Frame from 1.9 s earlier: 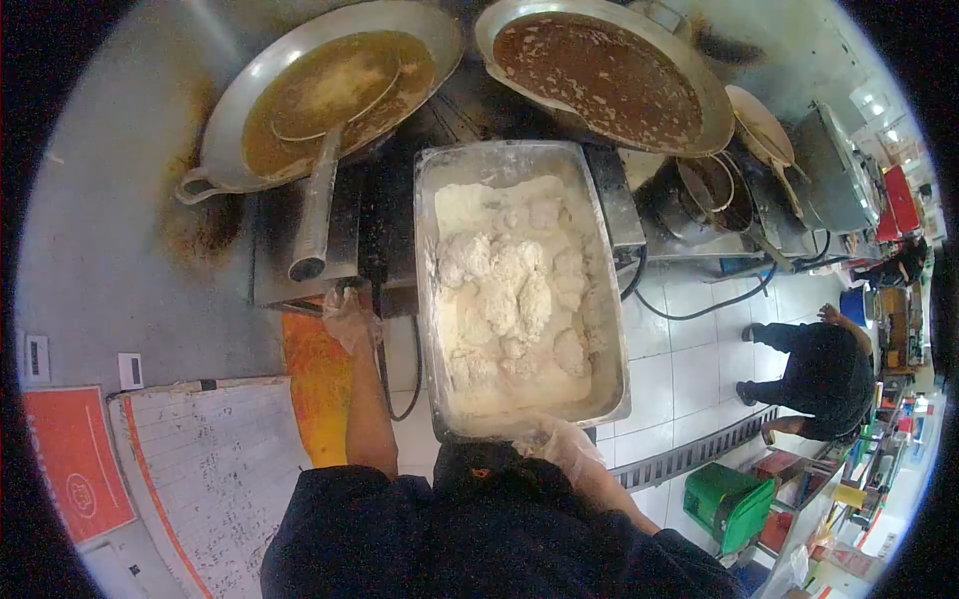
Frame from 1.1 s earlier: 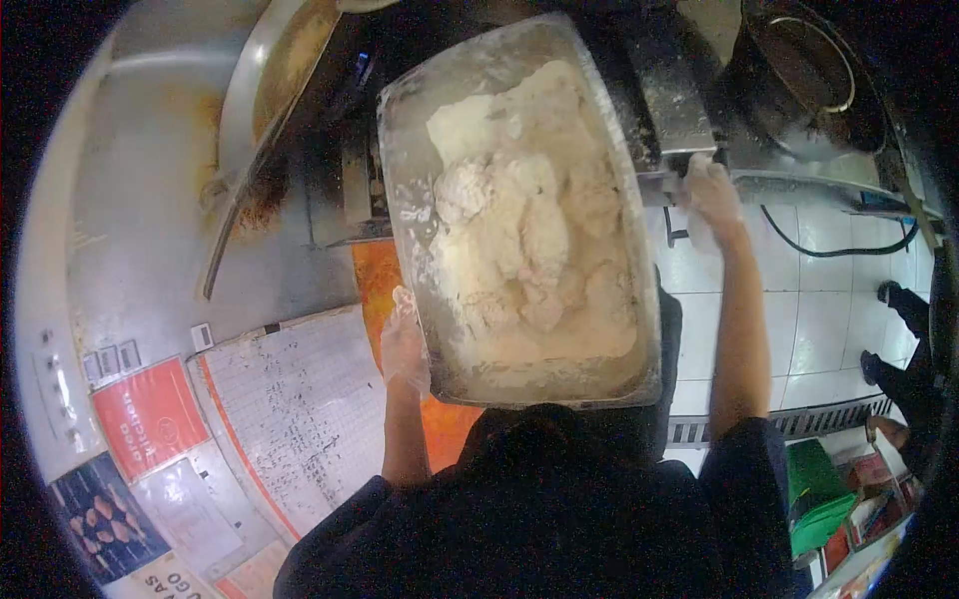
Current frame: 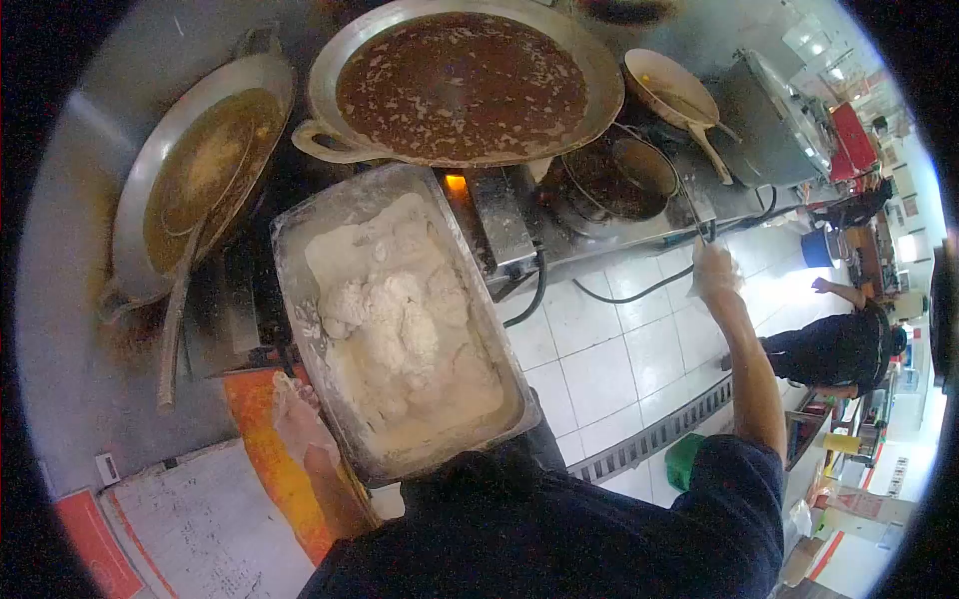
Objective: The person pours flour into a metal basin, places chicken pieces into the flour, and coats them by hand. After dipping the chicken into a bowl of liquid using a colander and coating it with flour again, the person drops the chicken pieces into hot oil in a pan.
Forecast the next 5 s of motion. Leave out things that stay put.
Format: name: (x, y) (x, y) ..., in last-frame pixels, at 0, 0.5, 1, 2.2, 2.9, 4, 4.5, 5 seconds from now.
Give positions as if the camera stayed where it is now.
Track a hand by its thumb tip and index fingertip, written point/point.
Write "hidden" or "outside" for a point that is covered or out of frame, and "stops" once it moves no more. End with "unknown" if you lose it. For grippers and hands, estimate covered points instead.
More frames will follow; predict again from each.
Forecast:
small round mesh strainer: (643, 169) outside (478, 49) (477, 56) (627, 191) (624, 167) stops
left hand: (284, 377)/(299, 380) (278, 419)/(290, 424) (274, 509)/(277, 503) (397, 385)/(393, 377) (464, 383)/(457, 379) (569, 401)/(579, 365) (387, 326)/(390, 317) (354, 354)/(373, 336)
right hand: (699, 247)/(704, 255) (651, 73)/(655, 67) (553, 104)/(548, 111) (590, 86)/(570, 102) (701, 272)/(695, 257) (588, 243)/(543, 221) (368, 250)/(376, 236) (348, 290)/(351, 281)

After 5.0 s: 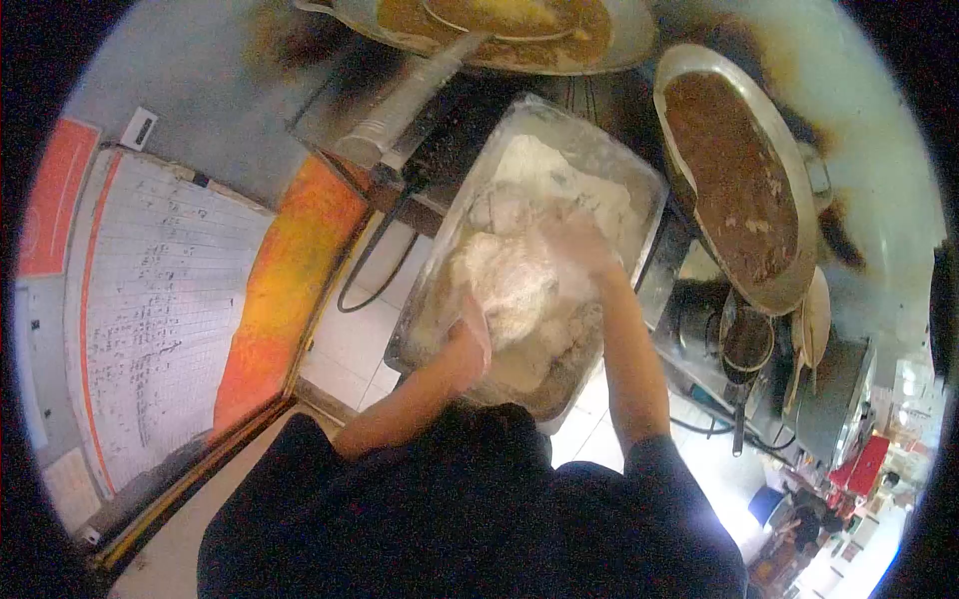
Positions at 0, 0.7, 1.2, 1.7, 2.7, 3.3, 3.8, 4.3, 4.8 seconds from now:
floured chicken piece: hidden hidden hidden hidden hidden hidden (567, 294) (780, 236) (767, 243)
left hand: (488, 274)/(507, 273) (490, 269)/(489, 265) (499, 279)/(516, 281) (505, 226)/(512, 230) (515, 282)/(508, 254) (522, 270)/(512, 250) (491, 293)/(475, 269) (481, 290)/(480, 264) (483, 297)/(477, 276)
right hand: (532, 222)/(532, 215) (560, 245)/(562, 236) (552, 287)/(548, 287) (522, 241)/(517, 228) (537, 283)/(533, 269) (540, 278)/(550, 266) (572, 300)/(576, 295) (806, 261)/(808, 235) (753, 264)/(749, 248)

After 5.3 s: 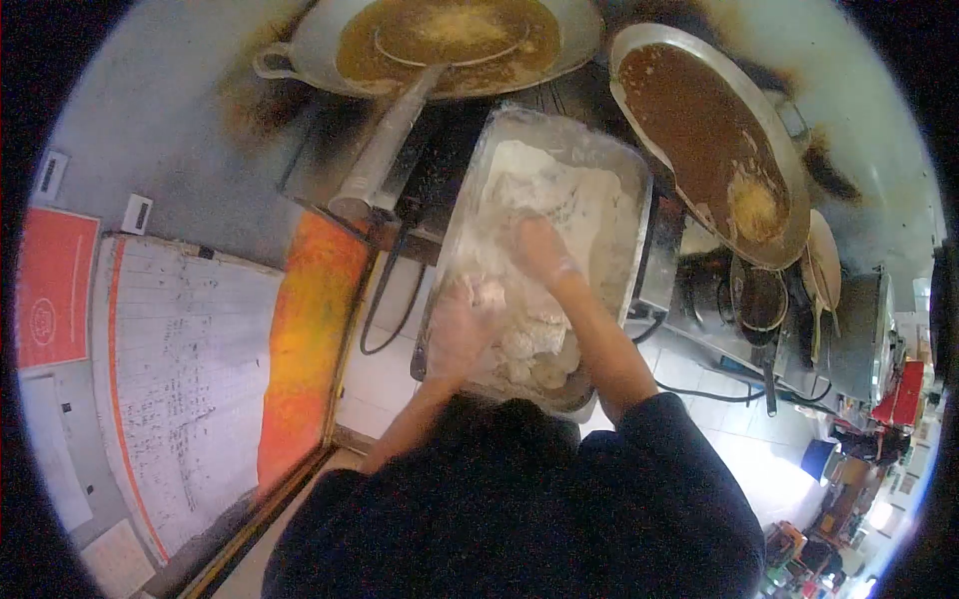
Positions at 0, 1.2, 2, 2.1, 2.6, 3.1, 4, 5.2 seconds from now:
floured chicken piece: (489, 292) (702, 199) hidden hidden hidden hidden hidden hidden
floured chicken piece: hidden hidden (541, 317) (539, 316) (519, 297) hidden hidden hidden
floured chicken piece: hidden hidden hidden hidden hidden hidden (503, 338) (524, 262)
left hand: (496, 312)/(478, 289) (496, 285)/(491, 269) (539, 333)/(539, 295) (533, 335)/(533, 302) (518, 317)/(514, 288) (532, 311)/(530, 290) (514, 350)/(512, 335) (527, 275)/(516, 262)
right hand: (504, 238)/(503, 232) (722, 214)/(717, 193) (558, 341)/(562, 326) (570, 334)/(574, 322) (589, 345)/(590, 333) (613, 342)/(609, 325) (731, 242)/(727, 234) (536, 285)/(538, 269)

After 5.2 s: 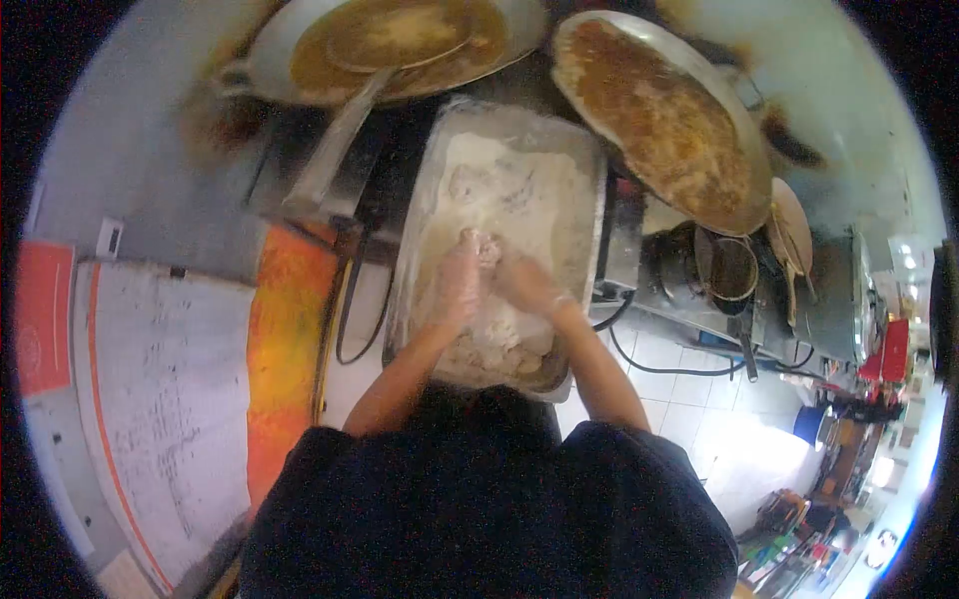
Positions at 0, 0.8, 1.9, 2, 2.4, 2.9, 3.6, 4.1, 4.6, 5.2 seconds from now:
floured chicken piece: (484, 252) (679, 151) hidden hidden hidden hidden hidden hidden hidden hidden
floured chicken piece: hidden hidden (518, 280) (524, 269) (513, 295) (612, 270) (737, 153) hidden hidden hidden
floured chicken piece: hidden hidden hidden hidden hidden hidden (469, 268) (447, 293) (458, 279) (568, 219)
left hand: (488, 264)/(476, 252) (480, 342)/(474, 329) (481, 318)/(462, 291) (480, 298)/(466, 279) (471, 259)/(489, 255) (475, 205)/(472, 193) (479, 275)/(473, 264) (444, 295)/(438, 275) (472, 286)/(460, 268) (452, 308)/(443, 298)
right hand: (498, 274)/(499, 258) (709, 175)/(685, 146) (519, 291)/(537, 272) (516, 281)/(532, 262) (508, 306)/(515, 279) (642, 281)/(645, 253) (785, 166)/(785, 162) (495, 300)/(506, 281) (502, 290)/(496, 277) (517, 289)/(515, 279)

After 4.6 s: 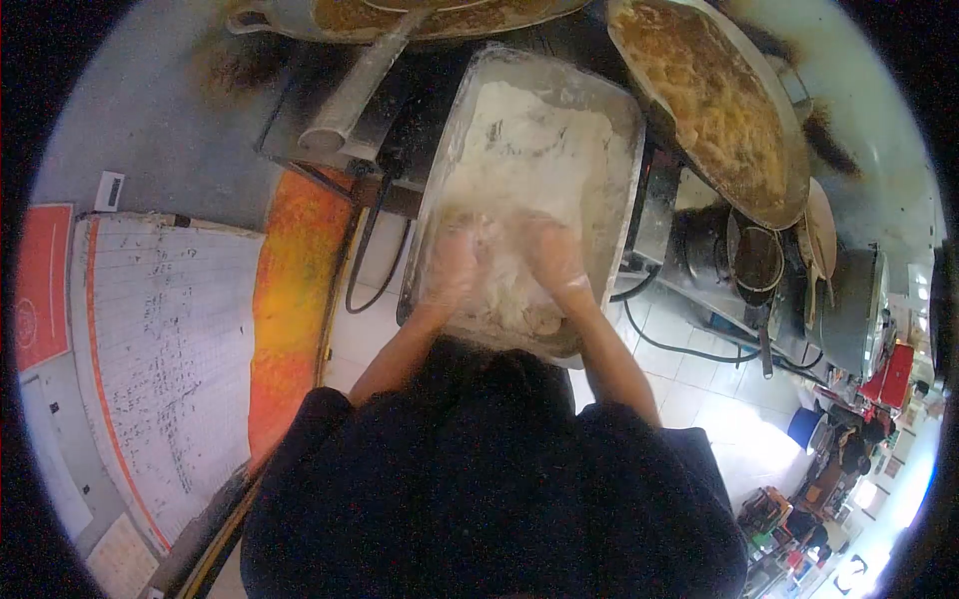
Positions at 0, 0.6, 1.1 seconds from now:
floured chicken piece: (482, 235) (610, 184) (739, 146)
left hand: (498, 244)/(486, 224) (472, 266)/(463, 254) (495, 285)/(494, 277)
right hand: (527, 251)/(521, 236) (544, 251)/(542, 240) (763, 167)/(755, 141)

